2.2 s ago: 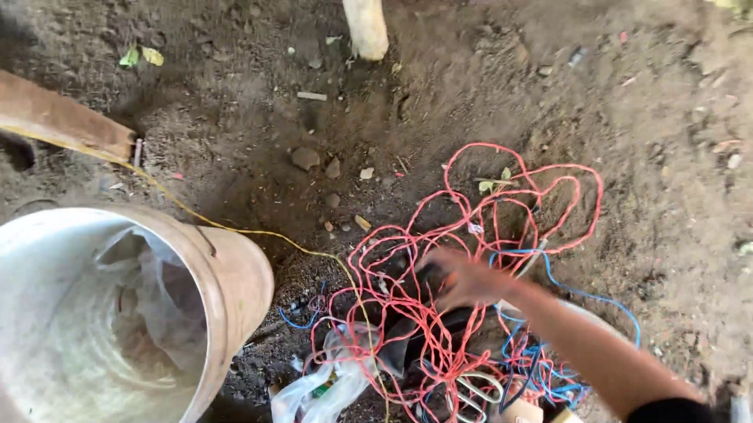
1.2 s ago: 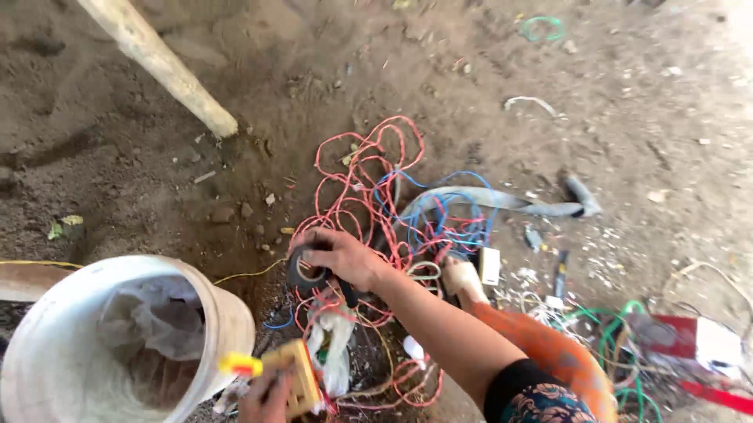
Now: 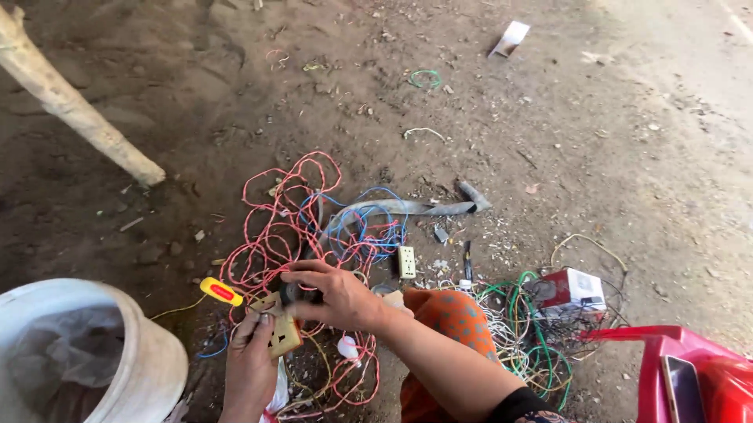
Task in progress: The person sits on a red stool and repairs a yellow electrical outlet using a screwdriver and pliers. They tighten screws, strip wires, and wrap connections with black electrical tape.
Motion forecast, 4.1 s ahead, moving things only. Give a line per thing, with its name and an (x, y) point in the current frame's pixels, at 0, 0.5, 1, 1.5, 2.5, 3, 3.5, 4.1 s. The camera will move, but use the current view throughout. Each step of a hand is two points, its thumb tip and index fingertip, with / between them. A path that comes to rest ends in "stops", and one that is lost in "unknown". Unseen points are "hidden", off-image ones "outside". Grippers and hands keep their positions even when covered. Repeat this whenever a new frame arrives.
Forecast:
black electrical tape roll: (288, 294) (300, 288) (298, 301) (288, 305) (266, 314) (315, 281) (327, 261) (338, 242)
yellow outlet faceplate: (275, 325) (281, 330) (277, 346) (279, 388) (240, 355) (217, 369) (250, 402) (273, 367)
yellow and red screwdriver: (224, 293) (240, 304) (231, 311) (269, 340) (258, 345) (293, 289) (323, 270) (338, 262)
black and orange screwdriver: hidden hidden hidden hidden hidden hidden (337, 311) (337, 285)
left hand: (267, 314)/(276, 299) (274, 320)/(283, 301) (270, 338)/(278, 317) (277, 379)/(282, 358) (239, 377)/(187, 348) (211, 385)/(162, 361) (240, 408)/(222, 395) (268, 368)/(253, 354)
right hand: (290, 315)/(281, 275) (296, 301)/(274, 270) (296, 322)/(274, 298) (250, 370)/(243, 354) (250, 357)/(239, 339) (288, 296)/(284, 283) (324, 273)/(323, 265) (338, 265)/(340, 259)

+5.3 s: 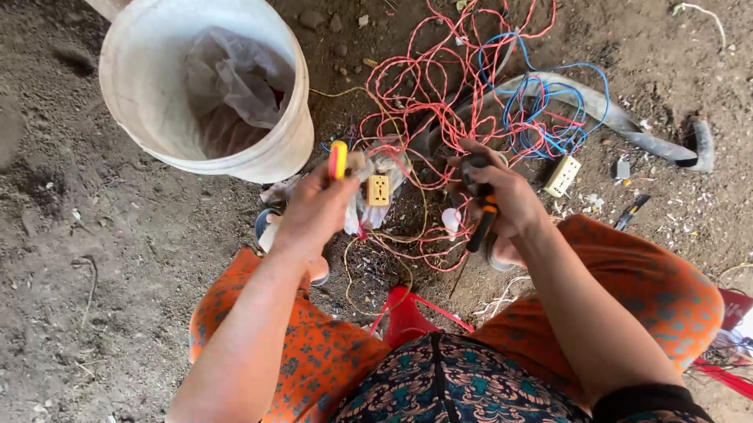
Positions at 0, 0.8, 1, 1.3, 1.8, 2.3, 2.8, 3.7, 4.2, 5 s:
black electrical tape roll: (474, 174) (439, 194) (422, 177) (426, 183) (410, 187) (430, 169) (419, 160) (423, 173) (418, 166) (462, 162)
yellow and red screwdriver: (338, 161) (417, 154) (414, 151) (409, 147) (378, 164) (375, 150) (375, 137) (388, 146) (378, 147) (426, 148)
black and orange screwdriver: (482, 226) hidden hidden hidden hidden (469, 240) hidden hidden hidden hidden
left hand: (359, 177)/(367, 166) (412, 149)/(453, 163) (384, 133)/(428, 149) (401, 135)/(450, 151) (377, 147)/(417, 170) (403, 183)/(393, 136) (393, 161)/(379, 116) (404, 171)/(396, 119) (396, 167)/(390, 123) (440, 171)/(433, 120)
right hand: (470, 175)/(462, 141) (424, 242)/(463, 145) (445, 210)/(446, 180) (428, 212)/(429, 194) (434, 210)/(433, 173) (459, 176)/(441, 138) (436, 195)/(446, 167) (434, 187)/(427, 183) (425, 197)/(434, 165) (473, 181)/(469, 183)

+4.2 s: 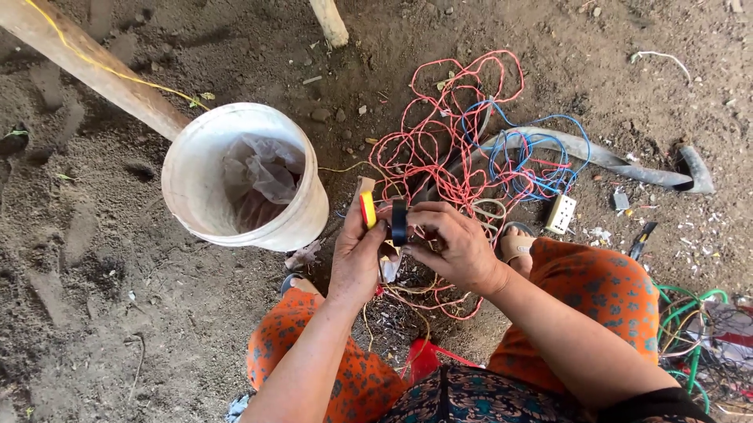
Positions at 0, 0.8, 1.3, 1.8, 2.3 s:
black electrical tape roll: (399, 221) (432, 214) (461, 213) (433, 216) (413, 219)
yellow and red screwdriver: (368, 210) (404, 206) (429, 208) (401, 210) (382, 212)
left hand: (384, 224)/(376, 191) (417, 222)/(407, 185) (439, 225)/(432, 186) (412, 229)/(410, 198) (390, 228)/(386, 199)
right hand: (406, 244)/(406, 218) (440, 228)/(437, 229) (474, 235)/(472, 234) (447, 243)/(442, 233) (427, 257)/(421, 236)

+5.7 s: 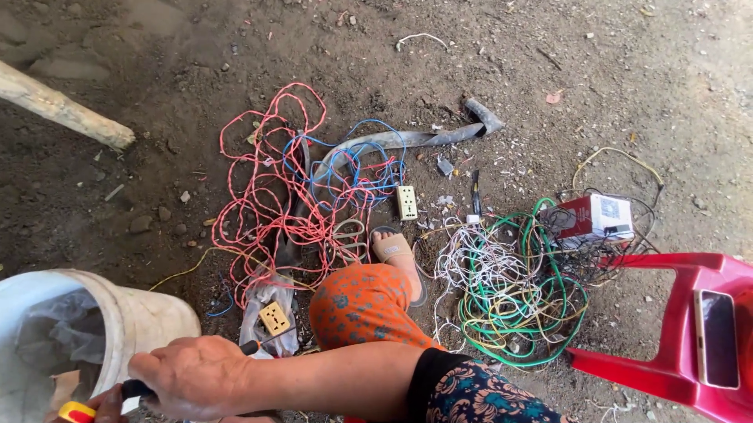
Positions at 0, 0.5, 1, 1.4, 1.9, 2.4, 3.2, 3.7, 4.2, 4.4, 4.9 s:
black electrical tape roll: (136, 389) (134, 376) (146, 356) (241, 314) (223, 341) (217, 352) (223, 357) (340, 299) (330, 320) (320, 321) (320, 321)
yellow and red screwdriver: hidden hidden (86, 374) (194, 317) (165, 358) (161, 386) (165, 379) (274, 369) (300, 345) (297, 346) (298, 336)
black and orange screwdriver: (251, 347) (255, 335) (263, 336) hidden hidden hidden hidden (367, 321) hidden hidden hidden
right hand: (141, 402)/(150, 375) (159, 379)/(145, 365) (149, 369)/(154, 339) (235, 327)/(233, 305) (227, 353)/(225, 327) (224, 371)/(216, 349) (223, 380)/(212, 359) (335, 295)/(334, 287) (326, 321)/(327, 313) (318, 316)/(322, 310) (290, 254)/(293, 264)

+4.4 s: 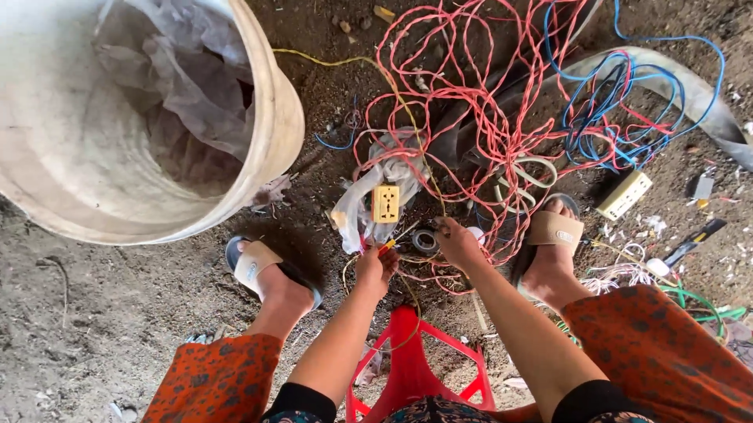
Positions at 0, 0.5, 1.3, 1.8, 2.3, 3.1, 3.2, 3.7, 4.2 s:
yellow outlet faceplate: (385, 203) (385, 203) (385, 203) (383, 204) (399, 198) (451, 199) stops
yellow and red screwdriver: (389, 244) (413, 255) (429, 296) (411, 205) (413, 175) (418, 182) (410, 178) (411, 184) (412, 200)
left hand: (378, 248)/(388, 248) (409, 262)/(409, 257) (436, 319)/(435, 303) (365, 238)/(319, 222) (328, 213)/(306, 197) (338, 183)/(322, 156) (344, 184)/(328, 156) (397, 212)/(362, 175) (386, 232)/(346, 199)
right hand: (434, 237)/(438, 230) (497, 181)/(482, 189) (407, 314)/(405, 312) (389, 218)/(412, 210) (389, 210)/(406, 180) (406, 192)/(402, 185) (404, 187)/(397, 177) (410, 199)/(401, 191) (404, 210)/(393, 188)

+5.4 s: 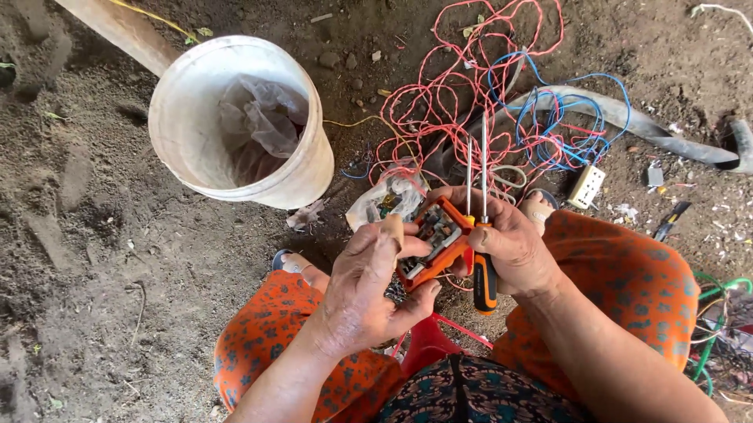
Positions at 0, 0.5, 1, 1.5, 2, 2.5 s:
orange outlet base: (432, 243) (426, 236) (409, 220) (382, 194) (380, 183) (369, 178)
yellow and red screwdriver: (468, 220) (464, 214) (454, 202) (446, 195) stops
black and orange screwdriver: (485, 253) (480, 242) (467, 239) (461, 222) stops
left hand: (432, 282)/(397, 228) (425, 273)/(411, 226) (392, 264)/(322, 180) (332, 220)/(329, 161) (328, 205)/(345, 158) (325, 204)/(337, 166)
right hand: (473, 238)/(432, 200) (463, 239)/(426, 190) (447, 222)/(422, 181) (425, 205)/(412, 154) (428, 209)/(418, 156) (436, 191)/(417, 154)

